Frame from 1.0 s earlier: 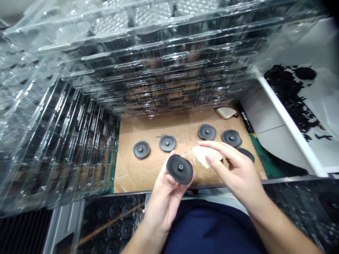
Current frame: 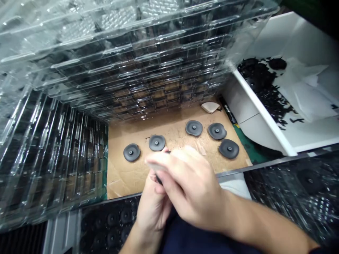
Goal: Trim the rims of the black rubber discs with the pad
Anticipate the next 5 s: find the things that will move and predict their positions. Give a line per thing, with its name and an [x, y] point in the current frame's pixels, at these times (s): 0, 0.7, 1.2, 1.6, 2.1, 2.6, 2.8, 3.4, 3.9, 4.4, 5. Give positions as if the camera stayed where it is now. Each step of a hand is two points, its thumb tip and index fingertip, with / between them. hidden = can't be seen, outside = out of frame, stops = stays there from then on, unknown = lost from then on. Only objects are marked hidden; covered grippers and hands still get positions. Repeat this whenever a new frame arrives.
black rubber disc: [160, 178] [165, 167] [160, 159] [165, 165] [162, 168] [160, 166] [164, 166] [167, 173] [175, 179] [185, 209] [186, 202]
white triangular pad: [155, 167] [176, 187] [196, 152] [186, 162] [183, 161] [195, 175] [199, 165] [173, 192] [188, 174] [160, 193] [182, 186]
left hand: [169, 179]/[166, 157] [162, 170]/[162, 152] [156, 161]/[152, 149] [166, 172]/[156, 152] [162, 175]/[149, 154] [157, 172]/[151, 150] [159, 173]/[161, 152] [175, 178]/[169, 154] [175, 187]/[165, 158] [184, 195]/[196, 192] [188, 196]/[194, 174]
right hand: [172, 176]/[155, 170] [187, 174]/[173, 170] [194, 156]/[193, 149] [185, 178]/[172, 170] [183, 174]/[171, 167] [194, 161]/[187, 165] [196, 157]/[190, 158] [172, 181]/[157, 182] [196, 176]/[179, 177] [177, 188]/[164, 192] [199, 183]/[178, 177]

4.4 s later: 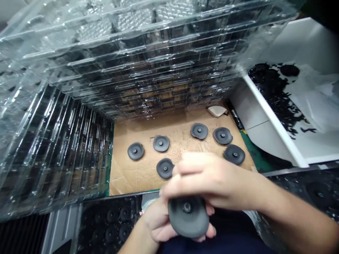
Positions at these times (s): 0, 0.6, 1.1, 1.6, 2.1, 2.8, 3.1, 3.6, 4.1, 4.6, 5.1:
black rubber disc: [188, 212] [189, 205] [182, 188] [179, 182] [175, 175] [174, 180] [167, 186] [179, 187] [173, 187] [177, 184] [176, 188]
white triangular pad: [164, 193] [188, 188] [179, 177] [172, 167] [204, 156] [185, 173] [196, 160] [172, 167] [206, 217] [221, 174] [163, 204]
left hand: [188, 197]/[200, 196] [193, 199]/[199, 177] [181, 188]/[183, 165] [173, 183]/[179, 164] [180, 181]/[173, 158] [167, 184]/[168, 159] [150, 192]/[164, 163] [172, 191]/[174, 162] [164, 199]/[168, 164] [175, 193]/[173, 161] [181, 194]/[179, 166]
right hand: [182, 190]/[168, 193] [206, 187]/[184, 179] [188, 172]/[173, 171] [191, 166]/[171, 174] [201, 157]/[194, 144] [197, 171]/[179, 172] [196, 158]/[188, 153] [198, 182]/[180, 175] [201, 208]/[189, 210] [216, 172]/[207, 161] [184, 211]/[164, 208]

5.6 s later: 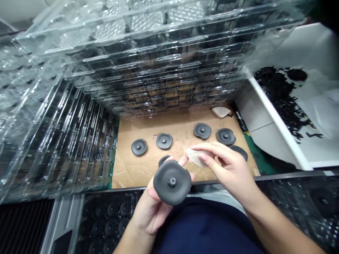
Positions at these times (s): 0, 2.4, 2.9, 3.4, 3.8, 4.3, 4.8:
black rubber disc: [172, 183] [180, 197] [176, 181] [171, 183] [172, 178] [174, 179] [190, 179]
white triangular pad: [197, 157] hidden [199, 164] [163, 162] [180, 168] [197, 154] [196, 152]
left hand: [154, 190]/[172, 162] [176, 186]/[181, 163] [167, 190]/[172, 160] [183, 189]/[178, 158] [168, 180]/[169, 156] [152, 176]/[174, 160] [194, 195]/[166, 154]
right hand: [198, 155]/[189, 152] [190, 182]/[167, 192] [200, 162]/[194, 159] [179, 175]/[161, 170] [201, 168]/[182, 171] [202, 152]/[195, 148] [204, 165]/[197, 162]

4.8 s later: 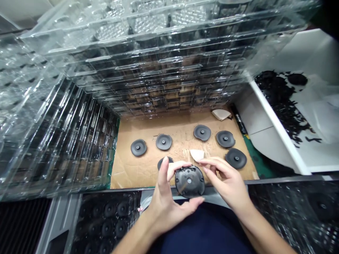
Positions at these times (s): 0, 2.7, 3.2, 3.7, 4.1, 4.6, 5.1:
black rubber disc: [190, 181] [188, 8] stops
white triangular pad: [197, 155] [197, 155] [197, 155] [197, 155] [189, 159] [176, 180] [183, 159]
black rubber disc: hidden outside [240, 139] [187, 166] [173, 163] [172, 167] [184, 178]
right hand: [204, 168]/[197, 165] outside unknown

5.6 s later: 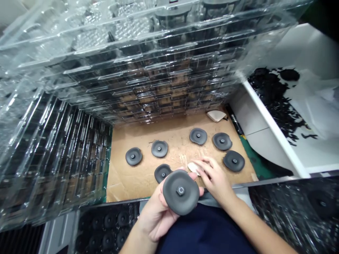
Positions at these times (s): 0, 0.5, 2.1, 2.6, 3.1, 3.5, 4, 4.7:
white triangular pad: [194, 168] [197, 164] [189, 175] [184, 181] [174, 193] [199, 191] [175, 209] [185, 197]
black rubber disc: [181, 192] [178, 191] [185, 209] [184, 208] [183, 208] [178, 183] [175, 186] [188, 210]
left hand: [173, 195]/[181, 172] [165, 193]/[177, 171] [184, 210]/[195, 187] unknown
right hand: [199, 168]/[192, 161] [197, 167]/[190, 160] [196, 168]/[187, 168] [190, 197]/[174, 207] [197, 211]/[172, 212] [199, 187]/[189, 179] [182, 211]/[163, 207] [185, 194]/[169, 202]

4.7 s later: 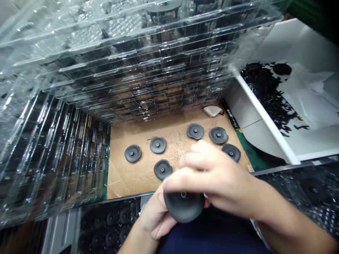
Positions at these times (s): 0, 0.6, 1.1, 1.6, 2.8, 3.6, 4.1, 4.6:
white triangular pad: [180, 184] [188, 175] [179, 172] [145, 189] [175, 195] [201, 163] [162, 175] [173, 194]
black rubber disc: [184, 198] [185, 197] hidden hidden hidden [179, 178] [172, 193] [188, 204]
left hand: [186, 193]/[193, 181] [170, 201]/[190, 172] unknown
right hand: [179, 180]/[165, 190] [203, 180]/[190, 169] [183, 183]/[163, 189] [173, 183]/[155, 187] [186, 200]/[168, 199] [202, 163]/[194, 157] [180, 192]/[163, 184] [197, 185]/[176, 196]

